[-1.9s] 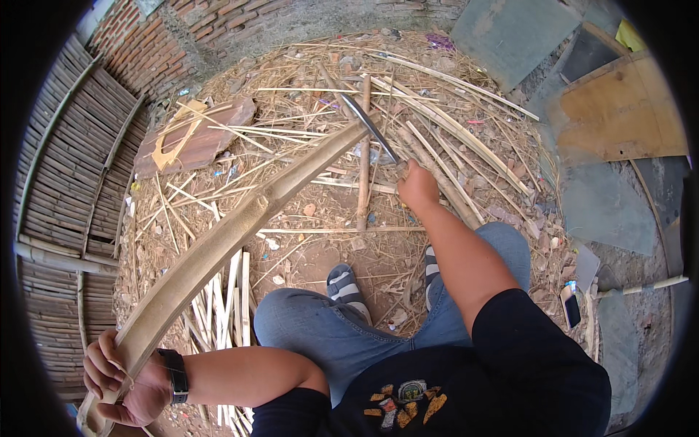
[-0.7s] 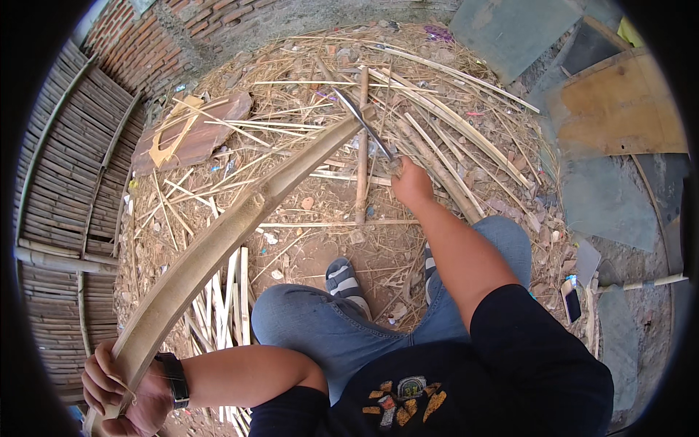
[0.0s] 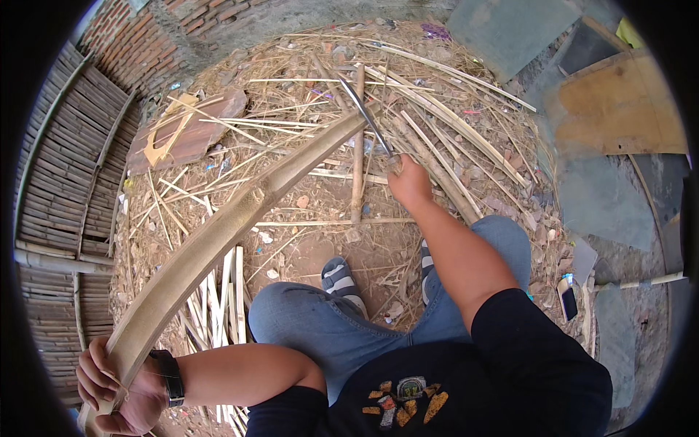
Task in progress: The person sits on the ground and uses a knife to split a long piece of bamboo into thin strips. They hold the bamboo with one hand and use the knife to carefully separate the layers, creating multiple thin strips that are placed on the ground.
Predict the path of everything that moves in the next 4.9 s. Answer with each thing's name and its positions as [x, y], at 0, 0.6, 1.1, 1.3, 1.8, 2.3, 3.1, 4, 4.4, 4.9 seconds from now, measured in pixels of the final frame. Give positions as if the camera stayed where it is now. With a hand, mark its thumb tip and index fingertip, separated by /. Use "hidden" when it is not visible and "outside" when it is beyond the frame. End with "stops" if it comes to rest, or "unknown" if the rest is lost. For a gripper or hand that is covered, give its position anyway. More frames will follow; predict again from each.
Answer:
long split bamboo piece: [253, 198] [251, 194] [255, 192] [275, 214] [249, 202] [278, 212] [258, 205] [246, 145] [252, 133] [240, 144]
long knife with wooden handle: [370, 122] [343, 138] [354, 133] [396, 140] [303, 169] [301, 169] [313, 132] [330, 114] [342, 109] [333, 113]
left hand: [109, 421]/[100, 403] [107, 419]/[98, 401] [105, 418]/[97, 400] [99, 410]/[95, 393] [101, 418]/[97, 400] [79, 349]/[85, 327] [137, 193]/[172, 176] [204, 159]/[168, 160] [216, 151]/[215, 136] [186, 161]/[199, 137]
right hand: [392, 175]/[400, 160] [382, 181]/[389, 163] [390, 180]/[397, 164] [401, 180]/[409, 169] [360, 198]/[355, 172] [357, 208]/[351, 183] [338, 205]/[340, 186] [340, 193]/[349, 175] [341, 185]/[352, 170] [338, 188]/[348, 172]

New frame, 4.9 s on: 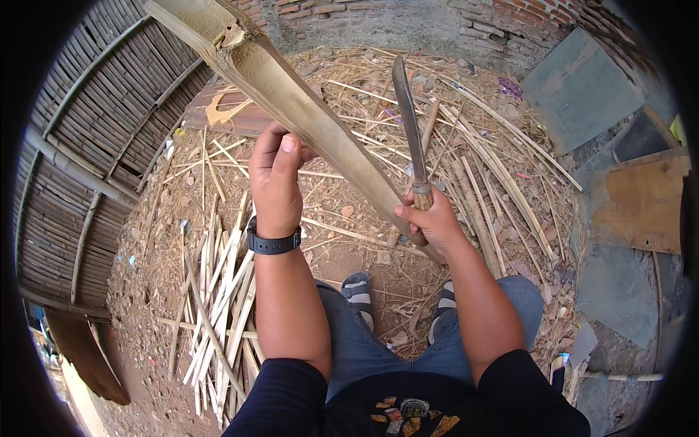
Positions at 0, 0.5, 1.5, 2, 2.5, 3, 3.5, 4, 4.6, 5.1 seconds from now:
long split bamboo piece: [330, 140] [332, 144] [319, 167] [437, 161] [520, 164] [433, 175] [367, 169] [273, 182] [284, 194] [289, 195]
long knife with wooden handle: [414, 142] [418, 144] [446, 122] [452, 105] [539, 134] [544, 184] [487, 184] [418, 230] [386, 227] [387, 211]
left hand: [284, 135]/[300, 119] [266, 123]/[264, 101] unknown
right hand: [398, 210]/[410, 199] [401, 211]/[412, 200] [442, 187]/[443, 177] [422, 192]/[432, 157] [478, 161]/[490, 160] [518, 159]/[511, 158] [472, 169]/[458, 169] [403, 243]/[405, 253] [392, 249]/[406, 245] [387, 239]/[395, 238]

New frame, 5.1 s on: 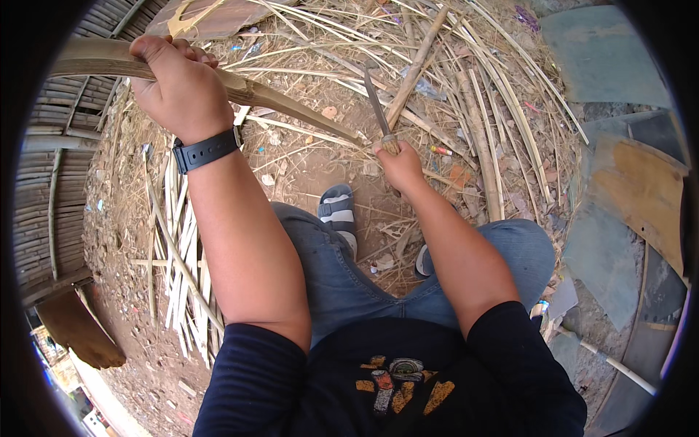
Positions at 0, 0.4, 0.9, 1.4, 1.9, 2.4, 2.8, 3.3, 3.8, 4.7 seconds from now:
long split bamboo piece: [246, 92] [255, 87] [249, 88] [248, 90] [249, 93] [265, 88] [260, 92] [258, 90] [262, 88] [248, 94]
long knife with wooden handle: [380, 115] [373, 109] [371, 154] [373, 92] [373, 141] [380, 159] [376, 119] [373, 140] [381, 163] [326, 90]
left hand: [138, 37]/[174, 42] [145, 29]/[182, 34] [149, 33]/[174, 40] [149, 32]/[169, 45] [146, 39]/[172, 56] [170, 21]/[192, 43] [159, 31]/[186, 58] [165, 30]/[186, 51] [164, 29]/[190, 53] [156, 43]/[160, 56]
right hand: [378, 149]/[387, 147] [372, 146]/[385, 135] [385, 191]/[393, 180] [373, 151]/[382, 139] [378, 178]/[382, 174] [387, 197]/[392, 191] [378, 164]/[386, 153] [381, 176]/[386, 167] [386, 198]/[394, 189] [339, 161]/[350, 141]

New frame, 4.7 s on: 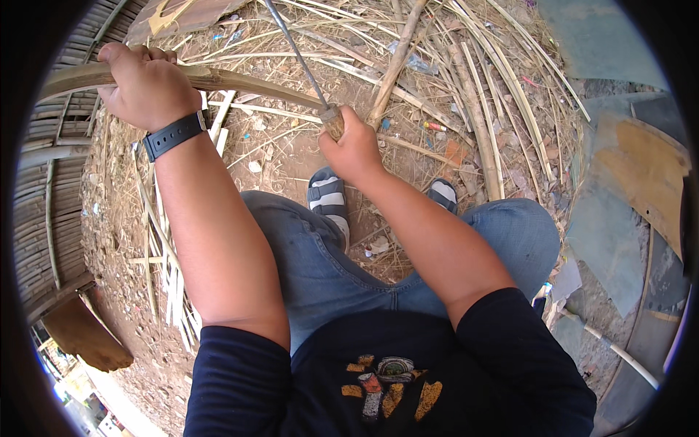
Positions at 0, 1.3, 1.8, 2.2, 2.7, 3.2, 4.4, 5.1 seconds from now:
long split bamboo piece: [212, 79] [238, 62] [252, 58] [245, 57] [237, 62] [210, 71] [213, 77] [209, 79]
long knife with wooden handle: [306, 68] [394, 85] [395, 85] [404, 76] [363, 59] [321, 101] [288, 95] [354, 128]
left hand: [112, 44]/[121, 55] [134, 5]/[151, 23] outside/[161, 16] [129, 2]/[151, 22] [133, 8]/[148, 19] [113, 44]/[129, 49] [114, 50]/[120, 54] [107, 61]/[110, 67]
right hand: [323, 141]/[336, 119] [377, 126]/[383, 124] [376, 126]/[383, 122] [380, 120]/[387, 118] [355, 112]/[364, 104] [338, 153]/[348, 141] [313, 162]/[324, 146] [354, 168]/[363, 157]

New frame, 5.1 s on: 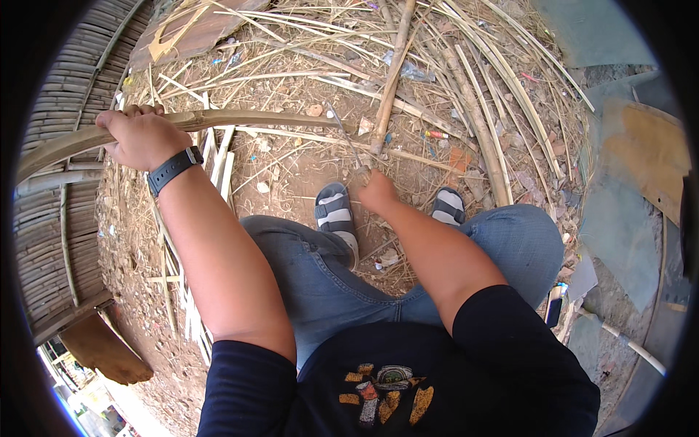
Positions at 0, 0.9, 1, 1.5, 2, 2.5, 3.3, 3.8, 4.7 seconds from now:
long knife with wooden handle: [351, 145] [274, 126] [272, 133] [277, 128] [309, 127] [334, 141] [285, 127] [319, 127] [354, 145]
left hand: [104, 115]/[109, 117] [103, 115]/[107, 125] [102, 119]/[108, 129] [103, 115]/[110, 123] [105, 116]/[111, 120] [105, 113]/[112, 119] [106, 115]/[113, 120] [105, 105]/[117, 107] [109, 90]/[132, 101]
right hand: [354, 185]/[363, 173] [309, 180]/[316, 162] [315, 187]/[322, 167] [311, 185]/[319, 167] [329, 182]/[337, 168] [341, 185]/[350, 174] [325, 184]/[335, 172] [334, 177]/[345, 165] [356, 186]/[362, 174]

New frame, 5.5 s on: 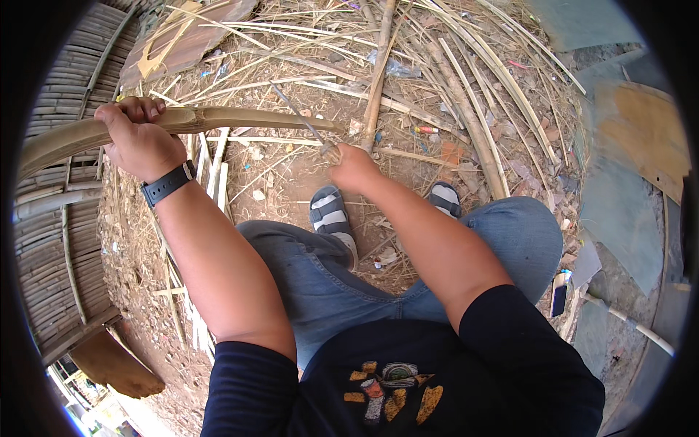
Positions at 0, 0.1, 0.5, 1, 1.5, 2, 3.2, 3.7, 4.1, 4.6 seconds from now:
long knife with wooden handle: [308, 125] [280, 117] [336, 141] [339, 140] [277, 125] [301, 128] [285, 127] [301, 129] [299, 124] [327, 130]
left hand: [102, 102]/[126, 109] [104, 100]/[126, 105] [106, 95]/[128, 101] [100, 108]/[125, 113] [102, 106]/[129, 115] [106, 101]/[132, 112] [102, 111]/[128, 123] [104, 107]/[129, 118] [106, 103]/[130, 114] [108, 95]/[134, 108]
right hand: [329, 170]/[338, 158] [311, 172]/[320, 156] [344, 183]/[353, 172] [341, 179]/[352, 168] [305, 183]/[314, 165] [320, 184]/[331, 169] [311, 182]/[321, 164] [321, 183]/[330, 171] [326, 170]/[333, 156] [348, 172]/[354, 161]

